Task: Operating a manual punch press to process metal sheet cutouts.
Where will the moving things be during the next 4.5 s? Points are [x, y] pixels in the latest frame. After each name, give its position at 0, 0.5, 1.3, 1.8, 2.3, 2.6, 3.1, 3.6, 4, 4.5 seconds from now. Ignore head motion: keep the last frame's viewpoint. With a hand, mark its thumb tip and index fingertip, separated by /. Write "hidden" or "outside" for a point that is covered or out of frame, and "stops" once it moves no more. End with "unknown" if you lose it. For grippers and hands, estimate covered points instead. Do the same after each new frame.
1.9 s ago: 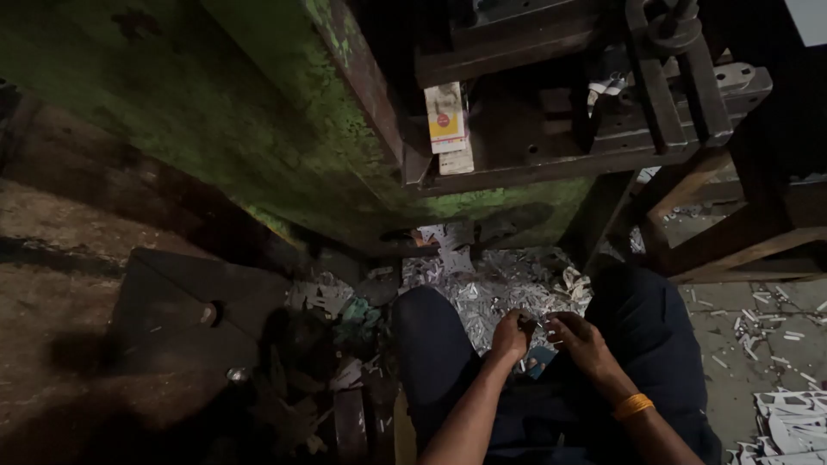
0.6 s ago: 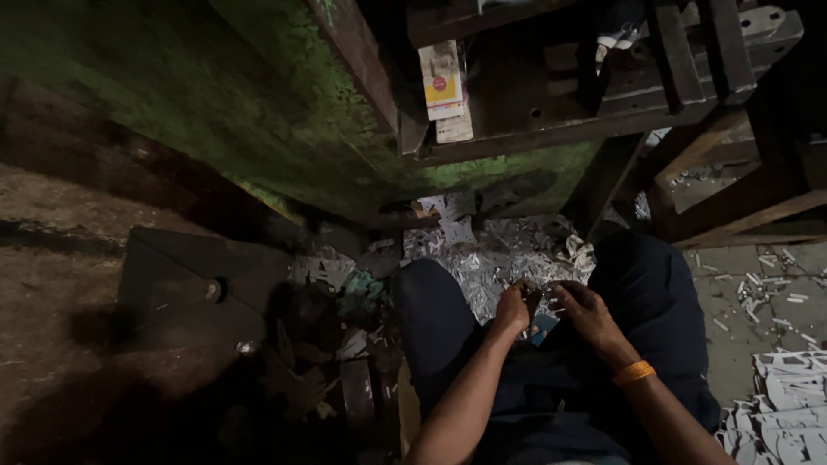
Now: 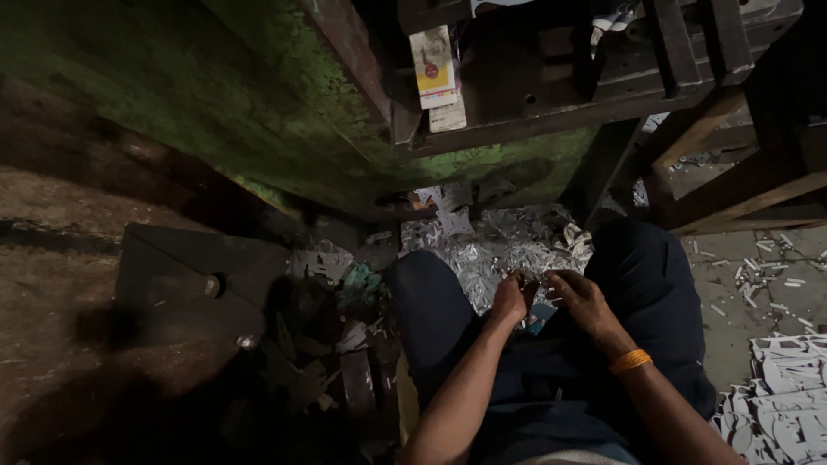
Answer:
punched metal strip with leaf-shaped crossbars: [507, 4] [507, 4] [507, 4] [507, 4] [507, 4] [557, 44] [542, 91] [552, 95] stops
left hand: [534, 284]/[529, 280] [533, 283]/[530, 279] [517, 271]/[525, 277] [531, 281]/[525, 277] stops
right hand: [554, 279]/[547, 274] [552, 276]/[547, 272] [550, 275]/[546, 273] [554, 278]/[548, 272] [567, 164]/[527, 150] [559, 56]/[544, 52] [552, 225]/[550, 196] [570, 219]/[564, 193] [573, 219]/[564, 195] [576, 222]/[566, 195]

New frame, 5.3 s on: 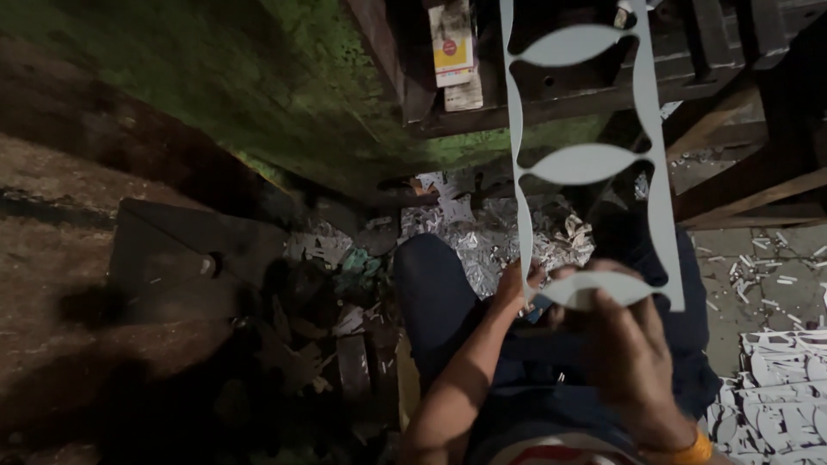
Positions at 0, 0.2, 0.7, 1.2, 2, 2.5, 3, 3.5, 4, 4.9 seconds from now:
punched metal strip with leaf-shaped crossbars: [583, 161] [582, 179] [577, 174] [581, 174] [586, 166] [589, 157] [675, 188] [729, 48] outside hidden
left hand: [544, 271]/[538, 268] [546, 273]/[539, 272] [546, 269]/[538, 267] [547, 266]/[540, 264] [491, 131]/[528, 128] [515, 26]/outside [625, 182]/[624, 138] [797, 413]/[813, 356] outside [551, 251]/[554, 246]
right hand: [605, 297]/[591, 269] [604, 321]/[592, 297] [606, 321]/[587, 297] [598, 332]/[588, 303] [626, 326]/[604, 297] [616, 325]/[599, 295] [728, 380]/[713, 363] [761, 437]/[735, 422] outside [744, 324]/[723, 314]

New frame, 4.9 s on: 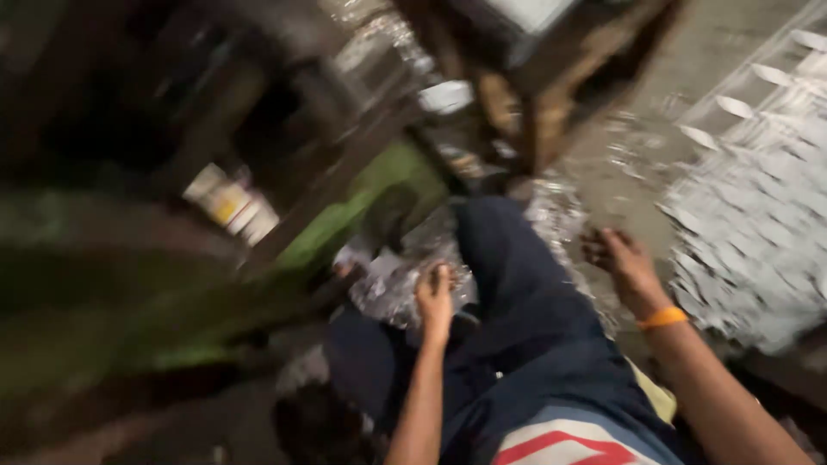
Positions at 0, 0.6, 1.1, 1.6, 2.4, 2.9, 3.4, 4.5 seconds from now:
punched metal strip with leaf-shaped crossbars: hidden hidden hidden hidden [268, 78] [268, 78] [268, 78] [311, 111]
left hand: [442, 268]/[444, 262] [452, 280]/[457, 279] [445, 280]/[457, 276] unknown
right hand: [606, 231]/[592, 232] [445, 278]/[441, 280] [446, 284]/[440, 287] [432, 253]/[430, 255] [438, 262]/[436, 265] [445, 265]/[442, 266] [357, 246]/[357, 232] [243, 152]/[239, 148]

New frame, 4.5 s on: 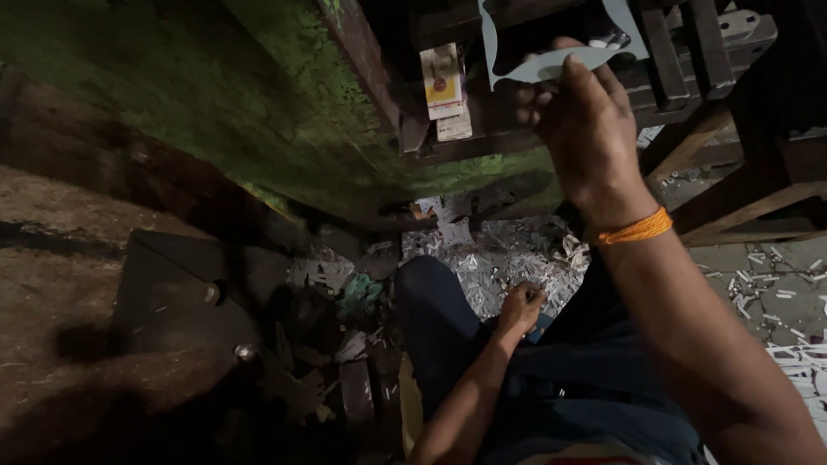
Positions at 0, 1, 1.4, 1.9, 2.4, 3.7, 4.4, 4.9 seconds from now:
punched metal strip with leaf-shaped crossbars: [563, 52] [567, 108] [565, 106] [564, 107] [571, 95] [579, 186] [575, 187] [572, 183]
left hand: [545, 293]/[538, 289] [549, 290]/[543, 286] [549, 287]/[541, 282] [549, 291]/[542, 286] [551, 292]/[544, 287] [553, 286]/[542, 280] [553, 287]/[543, 281] [498, 138]/[524, 141]
right hand: [573, 68]/[556, 58] [593, 222]/[583, 200] [590, 223]/[580, 201] [592, 219]/[578, 201] [604, 208]/[590, 188] [616, 329]/[597, 305] stops

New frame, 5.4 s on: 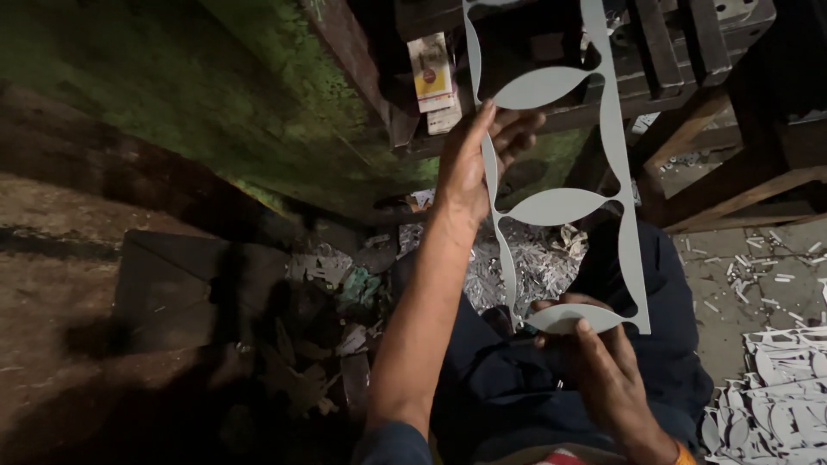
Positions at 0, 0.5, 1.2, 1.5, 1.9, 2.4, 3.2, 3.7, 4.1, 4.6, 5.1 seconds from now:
punched metal strip with leaf-shaped crossbars: [553, 155] [603, 157] [606, 170] [825, 163] outside hidden hidden hidden hidden hidden hidden
left hand: [490, 103]/[521, 104] [543, 176]/[578, 172] [754, 405]/[779, 405] outside outside outside/[820, 373] [592, 262]/[597, 256] [473, 276]/[476, 269] [502, 282]/[501, 275] stops
right hand: [583, 325]/[566, 304] [627, 346]/[612, 347] [753, 408]/[717, 373] outside/[754, 394] outside [782, 452]/[732, 422] [741, 327]/[712, 317] [538, 260]/[528, 258] [516, 281]/[514, 276] stops

